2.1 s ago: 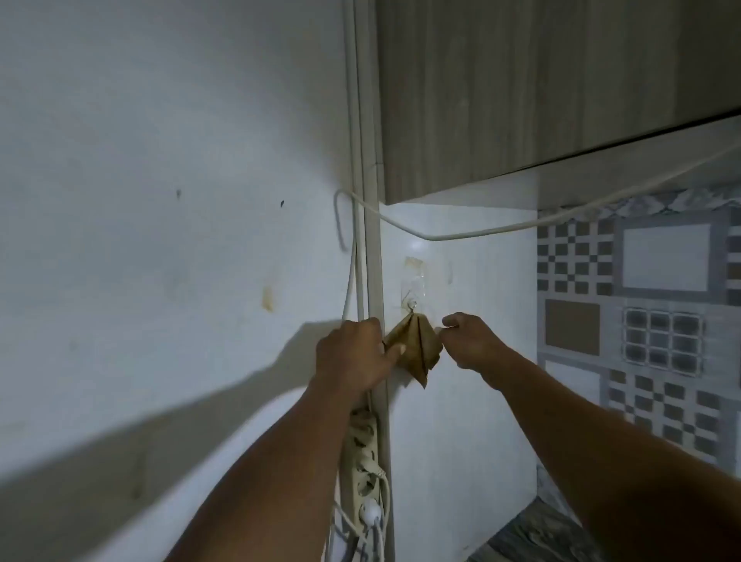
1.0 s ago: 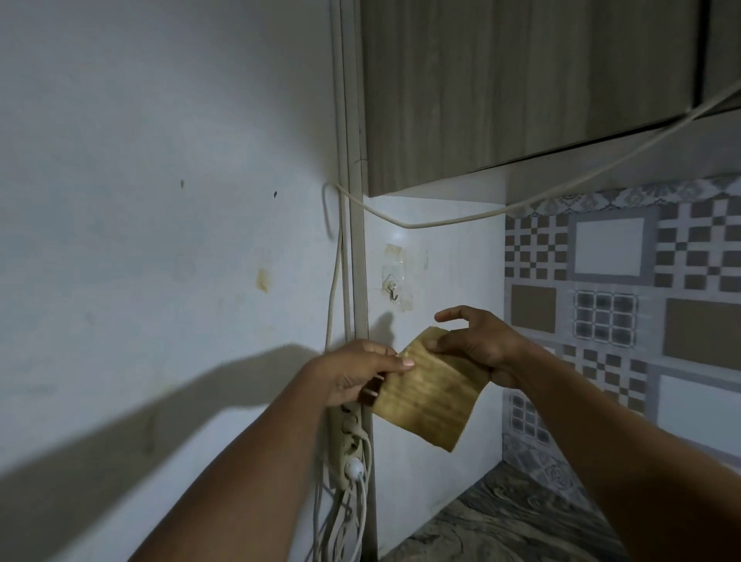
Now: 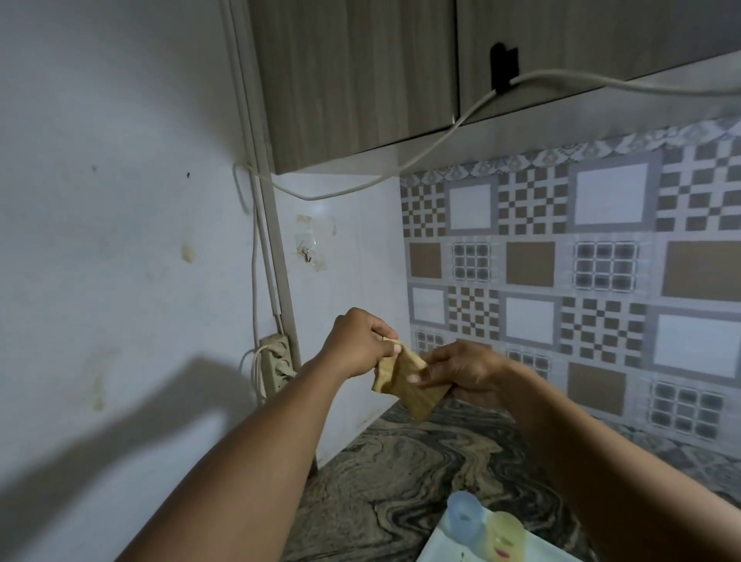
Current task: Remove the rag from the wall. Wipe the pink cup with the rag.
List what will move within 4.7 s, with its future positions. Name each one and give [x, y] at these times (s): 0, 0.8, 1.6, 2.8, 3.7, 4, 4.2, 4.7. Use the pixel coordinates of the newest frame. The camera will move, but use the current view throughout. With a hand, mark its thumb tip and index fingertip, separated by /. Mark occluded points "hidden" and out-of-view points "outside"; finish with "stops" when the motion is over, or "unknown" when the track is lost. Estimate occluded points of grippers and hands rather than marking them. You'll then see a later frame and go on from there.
yellow-brown rag: [412, 384] [435, 377] [509, 450] outside [513, 527] [507, 555] [504, 550] [525, 535]
translucent pink cup: hidden hidden outside outside [494, 550] [483, 540] [482, 533] [491, 533]
left hand: [400, 347]/[395, 338] [445, 350]/[439, 343] [484, 443]/[486, 444] outside [495, 547]/[501, 541] [491, 531]/[491, 533] [491, 527]/[493, 532] [506, 523]/[499, 536]
right hand: [412, 383]/[411, 380] [482, 359]/[449, 376] [517, 449]/[506, 444] outside/[544, 561] [525, 552]/[511, 529] [522, 550]/[501, 524] [511, 533]/[505, 509] [532, 510]/[520, 557]

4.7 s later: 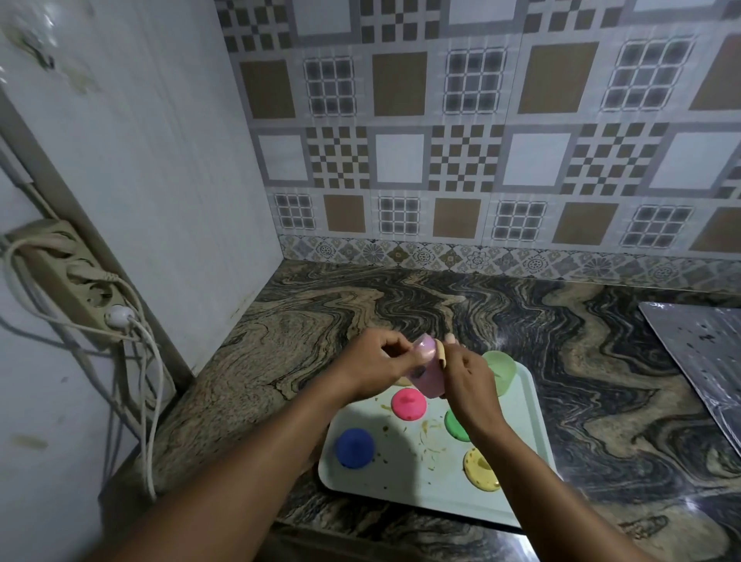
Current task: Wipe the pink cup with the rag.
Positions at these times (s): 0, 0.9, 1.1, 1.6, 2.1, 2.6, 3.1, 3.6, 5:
yellow-brown rag: [441, 353] [444, 340] [458, 347] [453, 333] [436, 323] [434, 317] [453, 357] [434, 317] hidden
translucent pink cup: [426, 365] [427, 357] [433, 358] [427, 349] [417, 348] [419, 346] [414, 340] [393, 335] [379, 364]
left hand: [429, 351]/[422, 364] [426, 342]/[426, 344] [429, 342]/[426, 346] [422, 340]/[417, 333] [424, 353]/[414, 327] [426, 347]/[416, 321] [415, 357]/[402, 317] [386, 346]/[387, 318] [387, 375]/[377, 333]
right hand: [447, 331]/[437, 372] [449, 320]/[432, 354] [439, 343]/[417, 354] [463, 317]/[439, 345] [453, 314]/[433, 338] [456, 308]/[433, 331] [455, 328]/[425, 342] [448, 308]/[413, 310] [406, 324]/[385, 349]

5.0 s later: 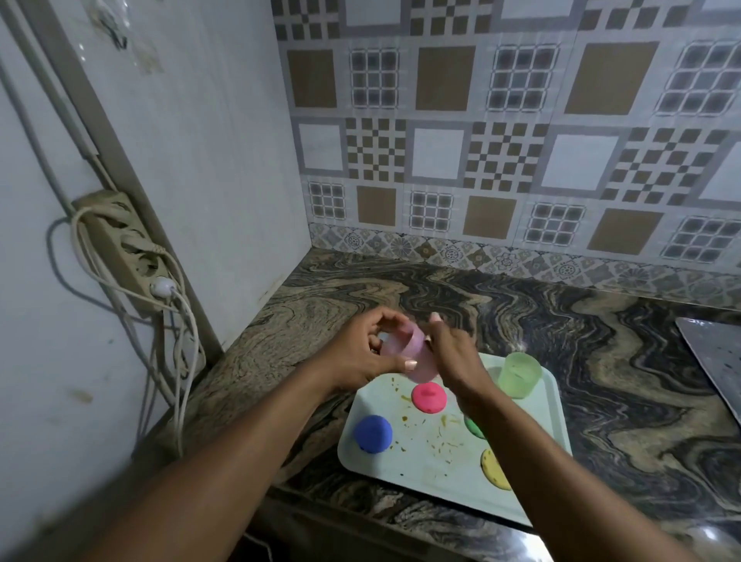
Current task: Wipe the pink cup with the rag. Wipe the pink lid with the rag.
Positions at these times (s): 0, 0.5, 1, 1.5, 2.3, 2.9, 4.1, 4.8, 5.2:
yellow-brown rag: hidden [385, 395] [386, 384] [499, 364] [437, 385] [455, 381] [470, 363] [449, 361] [446, 363]
translucent pink cup: [411, 351] [316, 392] [315, 391] [321, 386] stops
bright pink lid: [428, 397] [428, 397] [428, 397] [428, 397] [424, 378] [437, 383] [428, 345] [425, 327] [420, 338]
left hand: [417, 363]/[408, 322] [337, 402]/[320, 371] [348, 397]/[317, 359] [429, 386]/[432, 369] [423, 366]/[425, 367] [434, 370]/[439, 368] [427, 359]/[424, 343] [425, 337]/[424, 332] [417, 346]/[420, 341]
right hand: [437, 316]/[414, 338] [407, 351]/[366, 379] [407, 336]/[366, 370] [509, 357]/[487, 358] [442, 405]/[432, 369] [458, 359]/[433, 376] [480, 336]/[439, 339] [450, 333]/[446, 325] [441, 333]/[435, 327]

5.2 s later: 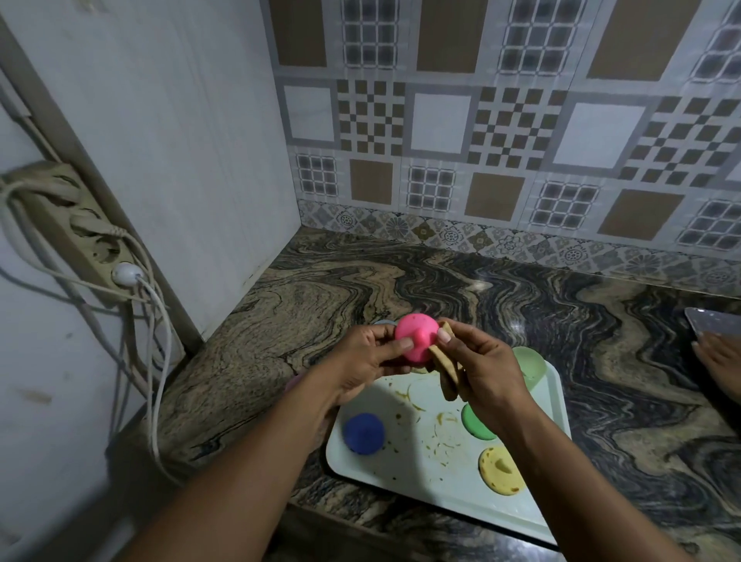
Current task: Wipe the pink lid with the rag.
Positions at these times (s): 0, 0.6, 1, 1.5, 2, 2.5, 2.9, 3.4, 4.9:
yellow-brown rag: [446, 365] [442, 360] [447, 362] [431, 363] [424, 372] [425, 354] [426, 366] [424, 356] [400, 348]
bright pink lid: [417, 337] [416, 328] [414, 344] [404, 349] [396, 366] [399, 350] [397, 346] [400, 359] [359, 338]
left hand: [413, 345]/[417, 338] [424, 337]/[430, 332] [417, 349]/[423, 342] [410, 351]/[419, 353] [402, 345]/[419, 351] [398, 335]/[410, 338] [394, 339]/[405, 336] [409, 357]/[415, 332] [349, 326]/[343, 335]
right hand: [440, 332]/[434, 324] [437, 325]/[432, 316] [438, 329]/[430, 322] [437, 338]/[426, 327] [424, 351]/[413, 337] [432, 334]/[412, 328] [433, 336]/[411, 351] [431, 325]/[406, 346] [415, 318]/[389, 326]

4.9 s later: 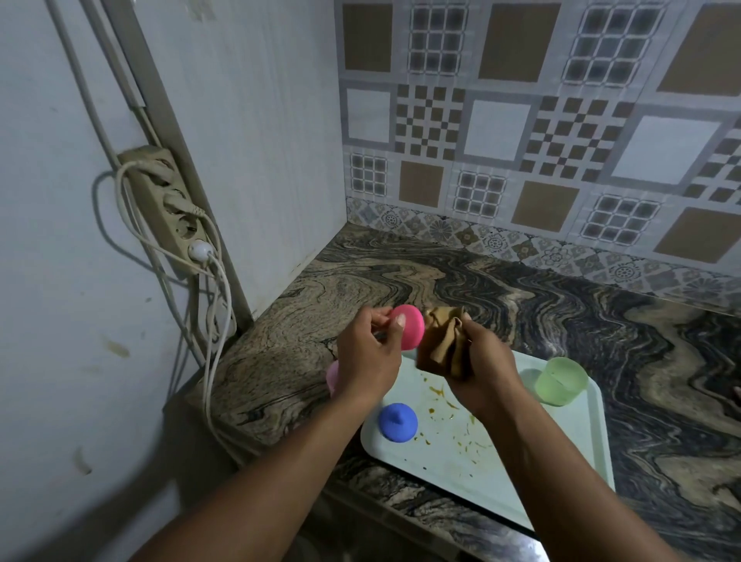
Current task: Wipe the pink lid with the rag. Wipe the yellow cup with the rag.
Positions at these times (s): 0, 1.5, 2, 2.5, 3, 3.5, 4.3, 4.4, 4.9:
yellow-brown rag: [443, 342] [419, 370] [401, 336] [386, 374] [394, 396] [476, 378] [527, 358] [515, 351] [491, 346]
bright pink lid: [406, 327] [411, 353] [383, 341] [343, 373] stops
translucent yellow cup: hidden [462, 348] [462, 348] [462, 348] [462, 348] [462, 348] [478, 357] stops
left hand: [398, 315]/[391, 323] [416, 334]/[408, 335] [381, 329]/[378, 332] [340, 371]/[338, 362] [356, 365]/[347, 362] [380, 352]/[373, 336] [465, 351]/[467, 360] [470, 346]/[472, 353] [465, 346]/[470, 354]
right hand: [461, 314]/[434, 319] [430, 332]/[418, 359] [408, 346]/[399, 326] [384, 369]/[381, 370] [397, 371]/[387, 386] [487, 377]/[479, 375] [539, 373]/[522, 351] [533, 373]/[522, 332] [490, 358]/[489, 324]

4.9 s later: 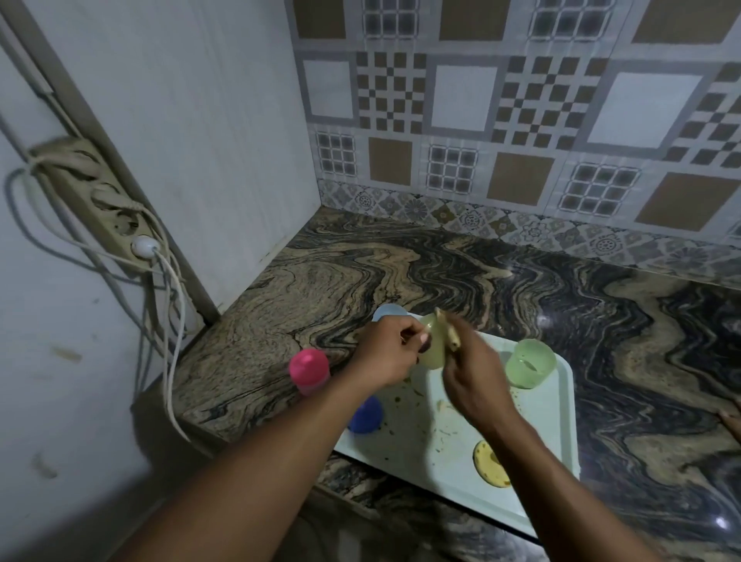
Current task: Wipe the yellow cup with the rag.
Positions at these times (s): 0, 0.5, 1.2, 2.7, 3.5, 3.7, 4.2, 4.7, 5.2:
yellow-brown rag: [449, 334] [454, 363] [446, 342] [459, 340] [458, 325] [461, 323] [457, 318] [452, 310] [446, 299]
translucent yellow cup: [432, 341] [426, 356] [424, 352] [429, 351] [426, 346] [427, 342] [429, 342] [435, 334] [433, 317]
left hand: [424, 334]/[428, 342] [424, 341]/[409, 357] [438, 313]/[417, 344] [435, 324]/[426, 345] [431, 317]/[425, 328] [432, 338]/[429, 318] [432, 318]/[427, 319] [435, 343]/[432, 308] [432, 323]/[427, 292]
right hand: [447, 346]/[447, 310] [458, 338]/[420, 344] [439, 333]/[439, 316] [453, 327]/[437, 336] [450, 311]/[434, 319] [454, 306]/[436, 322] [455, 303]/[433, 317] [467, 301]/[441, 312] [452, 291]/[427, 299]

